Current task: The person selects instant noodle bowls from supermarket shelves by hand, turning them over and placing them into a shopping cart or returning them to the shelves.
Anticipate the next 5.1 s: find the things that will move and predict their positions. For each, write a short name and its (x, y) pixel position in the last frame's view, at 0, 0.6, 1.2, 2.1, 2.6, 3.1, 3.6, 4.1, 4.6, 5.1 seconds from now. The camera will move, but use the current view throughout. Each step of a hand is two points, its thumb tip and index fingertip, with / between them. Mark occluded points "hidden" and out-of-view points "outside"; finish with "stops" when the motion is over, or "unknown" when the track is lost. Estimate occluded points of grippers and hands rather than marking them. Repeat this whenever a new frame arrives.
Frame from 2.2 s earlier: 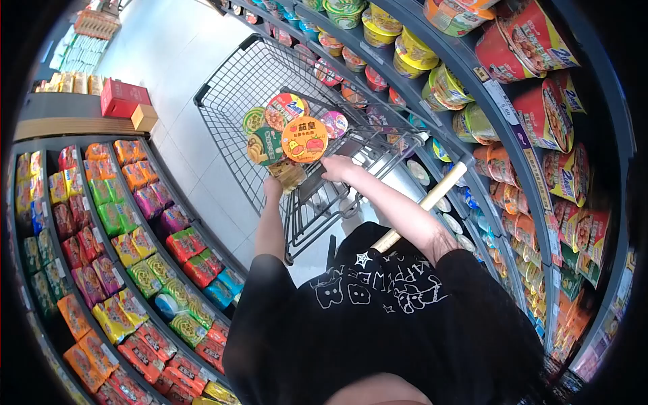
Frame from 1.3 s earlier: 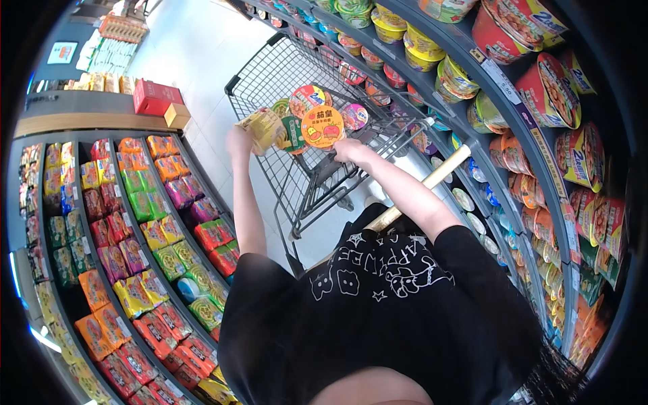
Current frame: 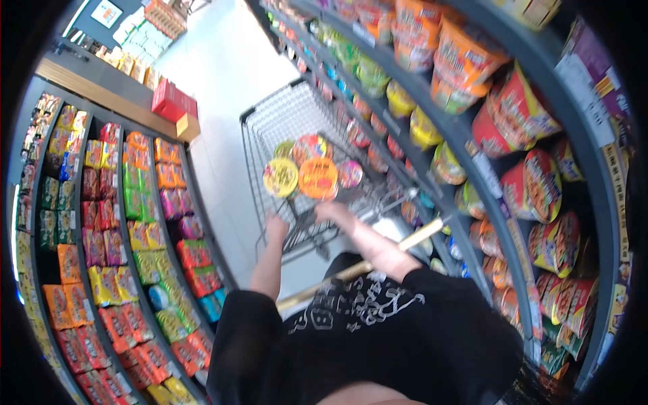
wire shopping cart: (312, 170) (290, 156) (260, 132) (227, 101) (214, 72) (216, 65) stops
red noodle bowl: hidden hidden outside outside outside outside outside outside outside (236, 0)
left hand: (288, 222)/(277, 216) (276, 209)/(268, 211) (262, 189)/(260, 190) (256, 126)/(261, 125) (240, 80)/(247, 83) (237, 70)/(243, 70) (238, 66)/(243, 65) (236, 63)/(240, 63) (236, 65)/(240, 64) (232, 57)/(231, 55)
right hand: (317, 224)/(315, 216) (291, 204)/(294, 195) (265, 165)/(272, 159) (238, 131)/(244, 128) (233, 89)/(238, 86) (222, 34)/(225, 28) outside outside outside (231, 5)/outside

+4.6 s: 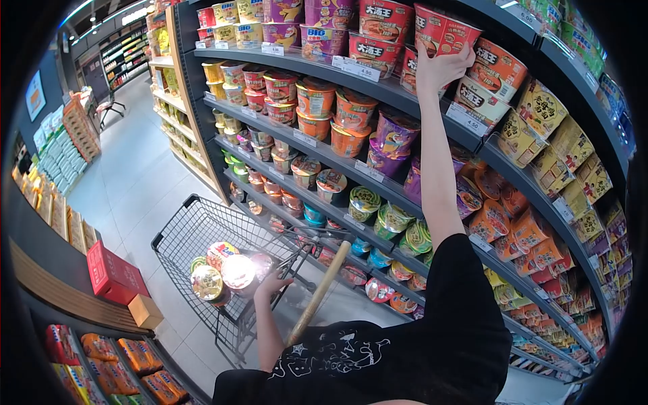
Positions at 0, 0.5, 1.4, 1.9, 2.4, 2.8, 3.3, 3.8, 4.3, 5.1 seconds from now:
wire shopping cart: (231, 268) (231, 274) (236, 280) (236, 280) (236, 280) (236, 280) (236, 280) (236, 280) (236, 280) (226, 284)
red noodle bowl: (444, 33) (292, 172) (241, 262) (244, 263) (245, 261) (244, 261) (245, 259) (245, 261) (268, 256) (232, 237)
left hand: (292, 282)/(281, 272) (292, 276)/(273, 264) (242, 276)/(234, 272) (243, 276)/(236, 272) (245, 276)/(239, 273) (246, 276)/(240, 273) (247, 274)/(242, 272) (251, 275)/(240, 272) (279, 286)/(243, 274) (291, 302)/(279, 299)
right hand: (420, 44)/(469, 46) (302, 190)/(321, 177) (254, 265)/(256, 242) (256, 264)/(257, 241) (257, 263)/(258, 242) (257, 263)/(258, 242) (257, 261)/(259, 242) (262, 252)/(260, 245) (280, 242)/(276, 243) (233, 227)/(233, 225)

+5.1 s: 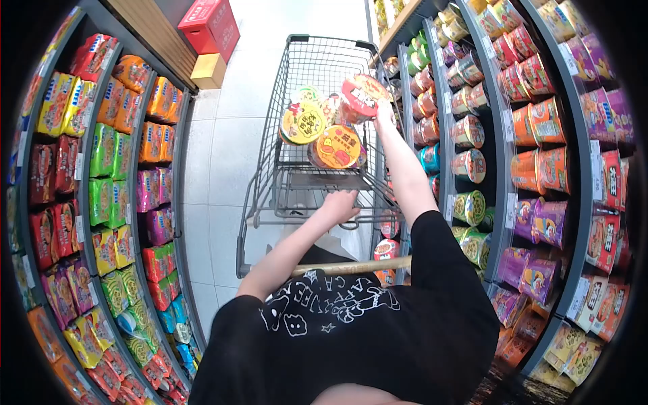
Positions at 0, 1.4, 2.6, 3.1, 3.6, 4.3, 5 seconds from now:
wire shopping cart: (324, 132) (352, 103) (366, 49) (366, 34) (361, 25) (359, 19) (365, 1)
red noodle bowl: (362, 99) (357, 9) stops
big purple noodle bowl: hidden hidden hidden hidden hidden (602, 80) (427, 35)
left hand: (357, 211)/(351, 195) (353, 171)/(350, 172) (369, 89)/(361, 87) (376, 72)/(374, 69) (374, 60)/(371, 59) (373, 58)/(369, 55) (398, 11)/(404, 20)
right hand: (380, 97)/(379, 95) (356, 168)/(362, 165) (374, 84)/(378, 84) (577, 77)/(599, 95) unknown

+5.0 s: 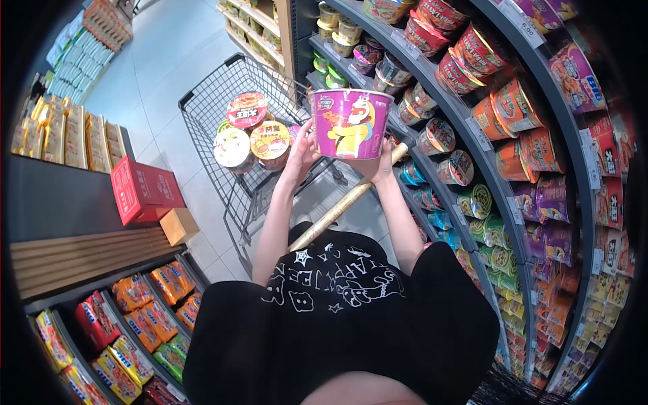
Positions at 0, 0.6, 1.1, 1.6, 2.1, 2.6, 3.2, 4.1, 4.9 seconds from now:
big purple noodle bowl: (350, 124) (338, 124) (330, 125) (330, 126) (354, 134) stops
left hand: (303, 137)/(312, 121) (311, 147)/(313, 126) (313, 144)/(301, 124) (316, 146)/(300, 124) (345, 168)/(314, 126) (342, 169)/(320, 130) (341, 168)/(325, 133) (339, 166)/(323, 132) (334, 168)/(312, 129)
right hand: (388, 139)/(351, 122) (374, 134)/(344, 128) (365, 131)/(348, 126) (363, 133)/(348, 126) (387, 133)/(364, 124) (388, 133)/(365, 122) (381, 135)/(365, 125) (378, 137)/(359, 125) (388, 140)/(365, 126)

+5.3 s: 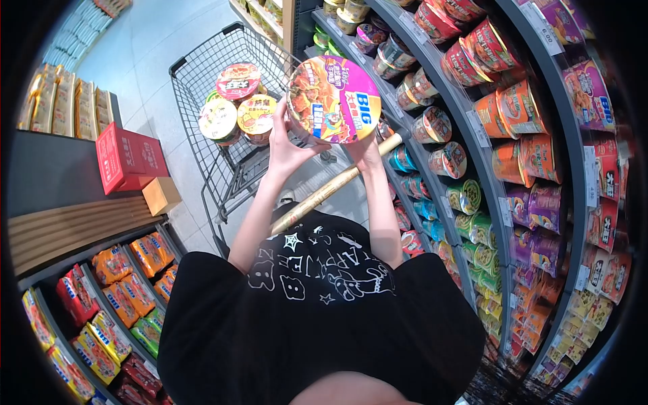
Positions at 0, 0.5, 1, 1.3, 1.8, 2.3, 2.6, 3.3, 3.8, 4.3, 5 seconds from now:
big purple noodle bowl: (334, 101) (347, 141) (324, 115) (330, 112) (510, 95) hidden hidden hidden hidden hidden hidden
left hand: (328, 147)/(288, 99) (327, 159)/(314, 117) (320, 139)/(303, 108) (328, 141)/(301, 105) (334, 154)/(332, 135) (331, 161)/(329, 141) (331, 162)/(330, 142) (329, 164)/(326, 145) (326, 164)/(323, 146) (317, 130)/(318, 110) (253, 105)/(265, 95)
right hand: (361, 121)/(357, 101) (379, 130)/(361, 118) (366, 117)/(357, 102) (328, 146)/(368, 109) (505, 133)/(551, 138) unknown

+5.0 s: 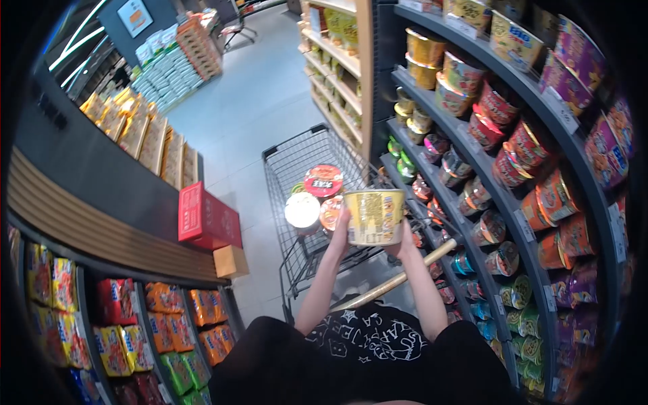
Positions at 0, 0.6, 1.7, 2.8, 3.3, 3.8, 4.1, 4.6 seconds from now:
big yellow noodle bowl: (374, 217) (365, 216) (368, 209) (377, 200) (378, 201) (377, 204) (366, 209) (354, 220)
left hand: (342, 209)/(351, 201) (341, 208)/(345, 202) (349, 213)/(346, 194) (377, 225)/(354, 197) (377, 226)/(356, 197) (371, 227)/(349, 199) (352, 228)/(337, 203) (324, 218)/(338, 217)
right hand: (400, 209)/(377, 208) (394, 206)/(378, 207) (398, 210)/(387, 201) (408, 203)/(391, 197) (408, 204)/(391, 197) (402, 205)/(388, 198) (387, 211)/(383, 204) (365, 218)/(369, 214)

